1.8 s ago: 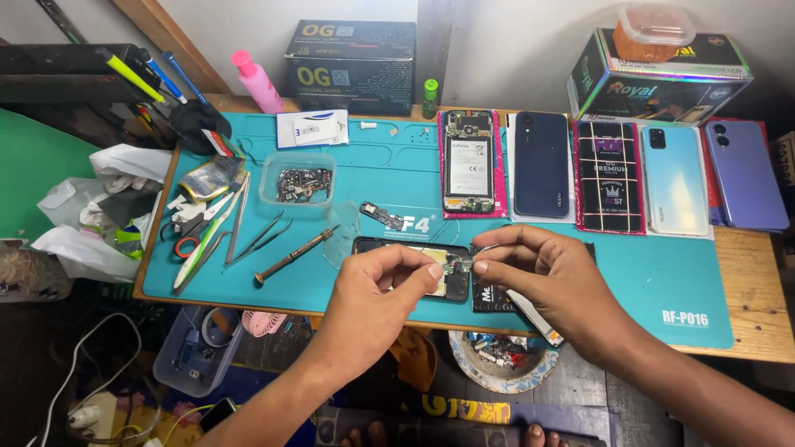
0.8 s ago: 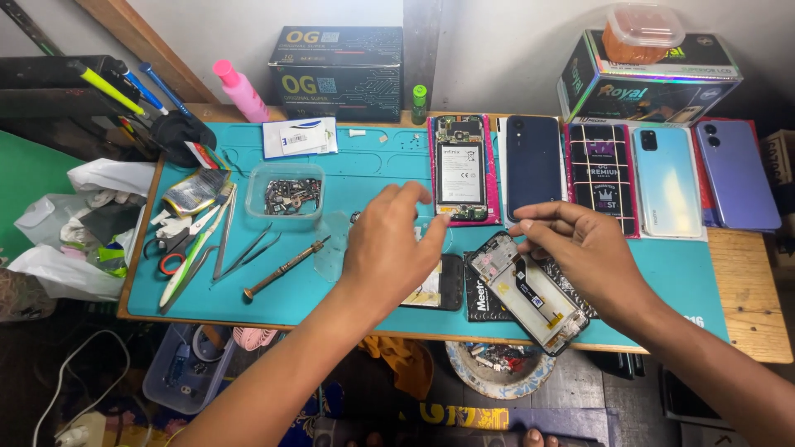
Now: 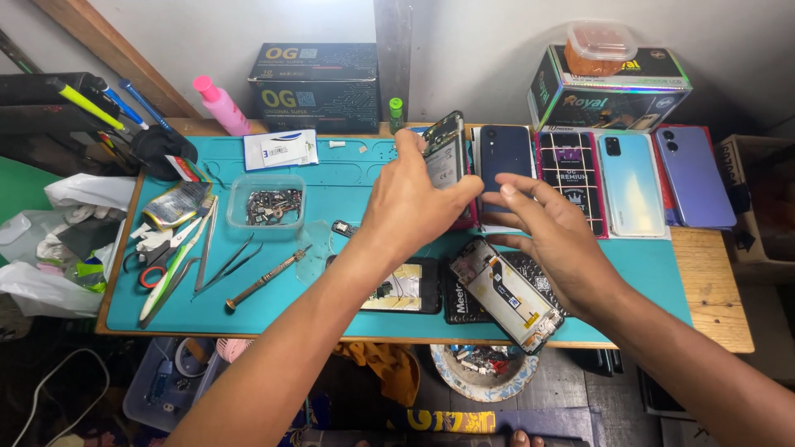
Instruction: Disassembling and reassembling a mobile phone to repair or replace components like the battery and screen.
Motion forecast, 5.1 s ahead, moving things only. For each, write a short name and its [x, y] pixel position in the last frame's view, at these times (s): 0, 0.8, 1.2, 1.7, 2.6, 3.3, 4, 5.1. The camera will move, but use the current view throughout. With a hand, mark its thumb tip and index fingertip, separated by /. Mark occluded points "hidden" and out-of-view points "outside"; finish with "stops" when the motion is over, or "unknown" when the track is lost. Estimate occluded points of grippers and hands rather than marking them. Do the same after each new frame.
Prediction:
opened Infinix phone with white battery: [447, 159] [516, 214] [496, 230] [491, 230] [471, 249] stops
small dark green charging board: hidden [508, 279] [511, 301] [501, 307] [484, 318] stops
small white pry tool: hidden [400, 290] [427, 299] [463, 311] hidden hidden hidden hidden
left hand: [466, 182]/[420, 150] [430, 278]/[439, 268] [490, 315]/[497, 302] [487, 314]/[493, 308] [443, 222]/[448, 210] [440, 228]/[444, 219] [439, 227]/[439, 224] [437, 229]/[439, 224]
right hand: [509, 192]/[494, 182] [531, 216]/[508, 184] [526, 215]/[475, 206] [526, 211]/[465, 205] [511, 223]/[453, 223] [505, 226]/[449, 226] [502, 229]/[450, 230] [500, 227]/[445, 231]

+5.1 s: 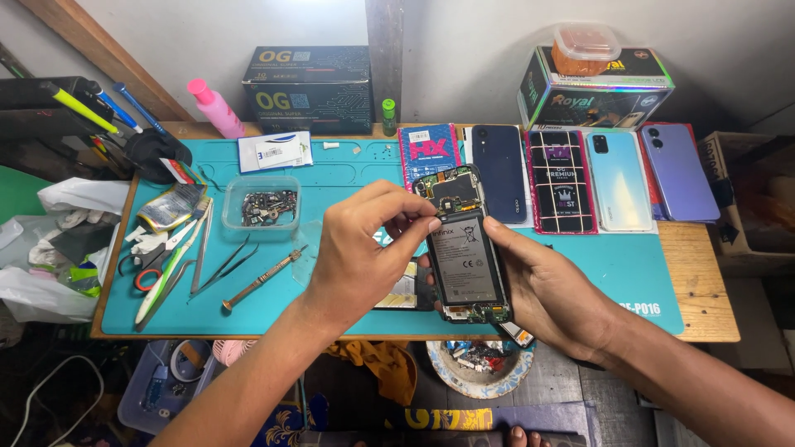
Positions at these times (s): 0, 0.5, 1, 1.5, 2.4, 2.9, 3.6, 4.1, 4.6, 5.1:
opened Infinix phone with white battery: [461, 245] [462, 243] [463, 249] [460, 247] [471, 238] [474, 230] [486, 219] [484, 222] [488, 217] [481, 228]
small dark green charging board: [482, 313] [481, 310] [485, 316] [482, 314] [495, 306] hidden hidden hidden [502, 294] [503, 302]
left hand: [431, 225]/[433, 219] [430, 223]/[433, 214] [431, 230]/[431, 224] [429, 228]/[432, 219] [470, 295]/[477, 284] [484, 305]/[489, 301] [490, 310]/[491, 308] [491, 310]/[489, 306] [491, 294]/[493, 285] [482, 286]/[477, 288]
right hand: [491, 220]/[439, 228] [492, 220]/[442, 224] [490, 223]/[438, 233] [486, 225]/[441, 232] [508, 215]/[452, 221] [509, 211]/[450, 213] [520, 204]/[462, 193] [521, 207]/[461, 201] [529, 196]/[461, 195] [526, 204]/[458, 207]

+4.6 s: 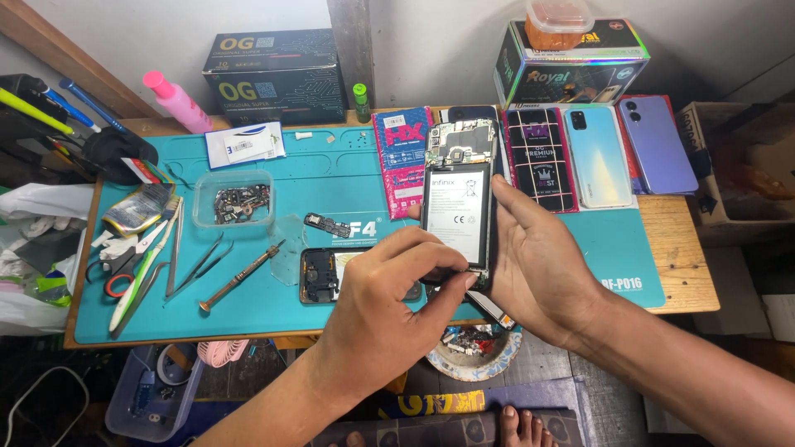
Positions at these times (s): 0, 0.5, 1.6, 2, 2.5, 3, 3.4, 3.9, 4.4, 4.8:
opened Infinix phone with white battery: [458, 204] [452, 215] [455, 221] [439, 231] [434, 245] [457, 210] [454, 207] [452, 206] [452, 206] [449, 212]
small dark green charging board: [476, 281] [478, 289] [490, 290] [489, 294] [488, 305] [480, 281] [477, 281] [474, 281] stops
left hand: [464, 282]/[465, 273] [454, 274]/[449, 277] [456, 304]/[465, 300] [456, 312]/[463, 309] [452, 320]/[453, 322] [446, 310]/[447, 291] stops
right hand: [498, 180]/[430, 182] [496, 188]/[429, 195] [491, 191]/[430, 195] [469, 203]/[415, 218] [458, 213]/[404, 235] [494, 179]/[427, 186] [497, 180]/[430, 182] [495, 179]/[426, 182] [492, 182]/[425, 189] [484, 189]/[421, 190]

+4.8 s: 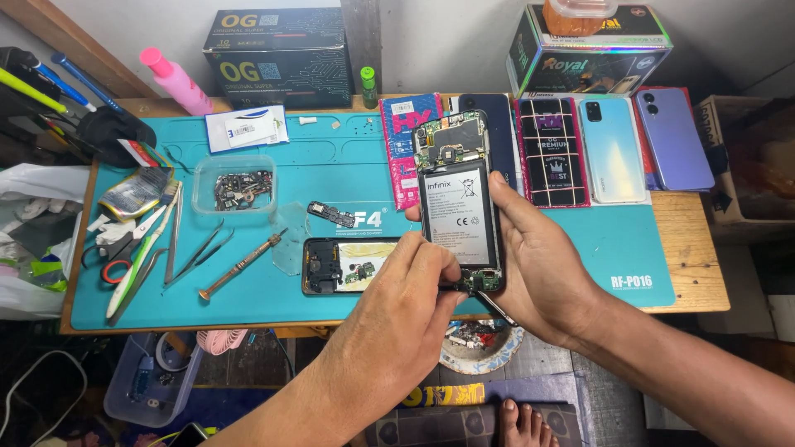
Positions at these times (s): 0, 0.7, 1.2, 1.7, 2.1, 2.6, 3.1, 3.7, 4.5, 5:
opened Infinix phone with white battery: [458, 204] [459, 203] [432, 204] [429, 211] [427, 212] [418, 211] [414, 213] [410, 214] [419, 198] [456, 177]
small dark green charging board: [482, 281] [482, 275] [455, 269] [452, 274] [453, 276] [455, 275] [454, 278] [454, 278] [443, 276] [465, 248]
left hand: [454, 302]/[456, 281] [456, 296]/[457, 278] [429, 293]/[422, 274] [427, 295]/[418, 278] [428, 299]/[418, 282] [421, 294]/[435, 282] [416, 298]/[431, 285] [418, 302]/[430, 284] [416, 294]/[414, 279] [326, 241]/[324, 261]
right hand: [497, 180]/[430, 179] [495, 175]/[431, 178] [467, 174]/[406, 182] [461, 183]/[408, 176] [461, 183]/[407, 177] [452, 181]/[396, 171] [450, 183]/[394, 178] [440, 183]/[388, 179] [467, 175]/[401, 159] [500, 154]/[445, 128]

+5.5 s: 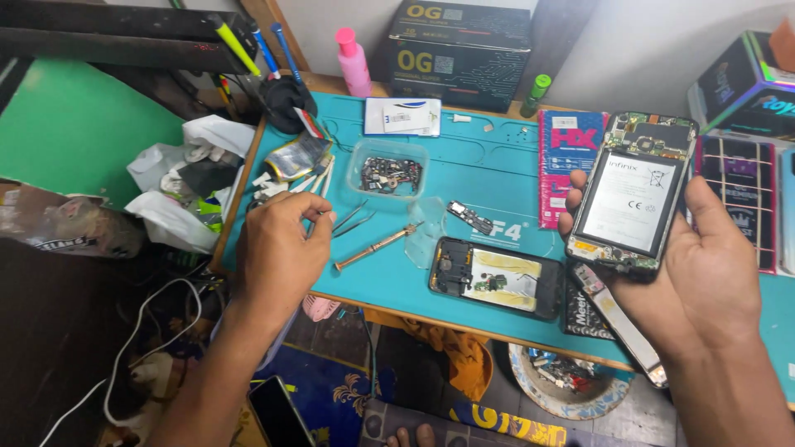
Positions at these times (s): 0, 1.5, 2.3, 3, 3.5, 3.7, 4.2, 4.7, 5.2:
opened Infinix phone with white battery: [631, 194] [549, 236] [540, 242] [537, 245] [533, 248] [533, 248] [523, 249] [534, 252] [533, 254]
small dark green charging board: [624, 260] [555, 303] [550, 306] [547, 303] [540, 300] [539, 299] [536, 310] [537, 301] [538, 291]
curved silver tweezers: hidden [558, 321] [518, 325] [523, 318] [503, 315] [502, 313] [507, 319] [532, 319] [535, 316]
left hand: [325, 224]/[325, 212] [531, 348]/[553, 324] [527, 339]/[519, 328] [529, 329]/[525, 321] [519, 327]/[510, 325] [517, 325]/[507, 326] [518, 335]/[503, 329] [518, 335]/[510, 324] [519, 334]/[513, 326]
right hand: [698, 181]/[628, 144] [601, 212]/[524, 194] [591, 217]/[512, 201] [591, 219]/[509, 206] [587, 217]/[506, 204] [586, 220]/[506, 206] [567, 224]/[501, 220] [573, 224]/[511, 216] [567, 228]/[508, 216]

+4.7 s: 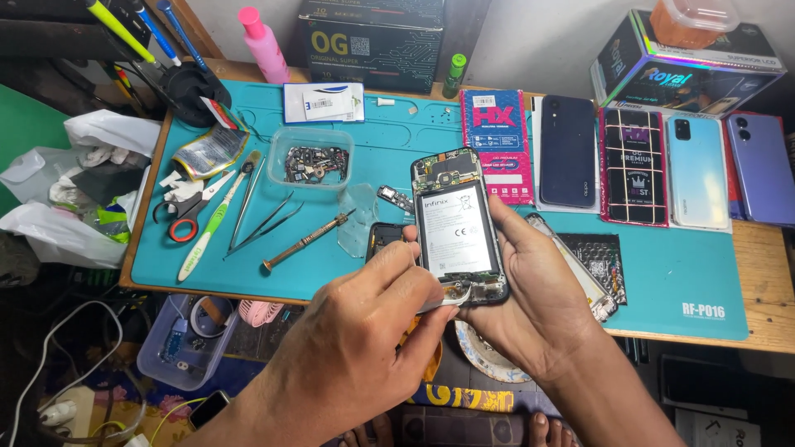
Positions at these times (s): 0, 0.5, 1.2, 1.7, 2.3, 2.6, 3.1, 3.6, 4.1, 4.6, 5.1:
opened Infinix phone with white battery: [458, 228] [457, 231] [475, 205] [549, 172] [556, 171] [553, 170] [543, 172] [532, 173] [539, 170] [494, 191] [477, 199]
small green charging board: hidden hidden hidden [427, 261] [430, 263] [433, 264] [428, 257] [425, 258] [428, 256] [464, 277] [478, 278]
small dark green charging board: [470, 277] [469, 267] [400, 174] stops
curved silver tweezers: [448, 299] [448, 296] [314, 184] [304, 213] [286, 227] stops
left hand: [442, 317]/[432, 307] [441, 316]/[431, 308] [324, 199]/[337, 183] [295, 225]/[300, 207] [415, 271]/[412, 261] [413, 267]/[414, 263] [413, 267]/[412, 267] [416, 269]/[415, 257] [416, 265]/[414, 255] [446, 301]/[448, 284] [459, 307]/[457, 294]
right hand: [492, 197]/[434, 195] [488, 201]/[431, 195] [511, 181]/[458, 164] [594, 151]/[538, 117] [605, 148]/[547, 118] [603, 151]/[543, 124] [592, 155]/[534, 128] [587, 154]/[523, 124] [595, 153]/[529, 125] [540, 170]/[478, 148] [524, 178]/[453, 161]

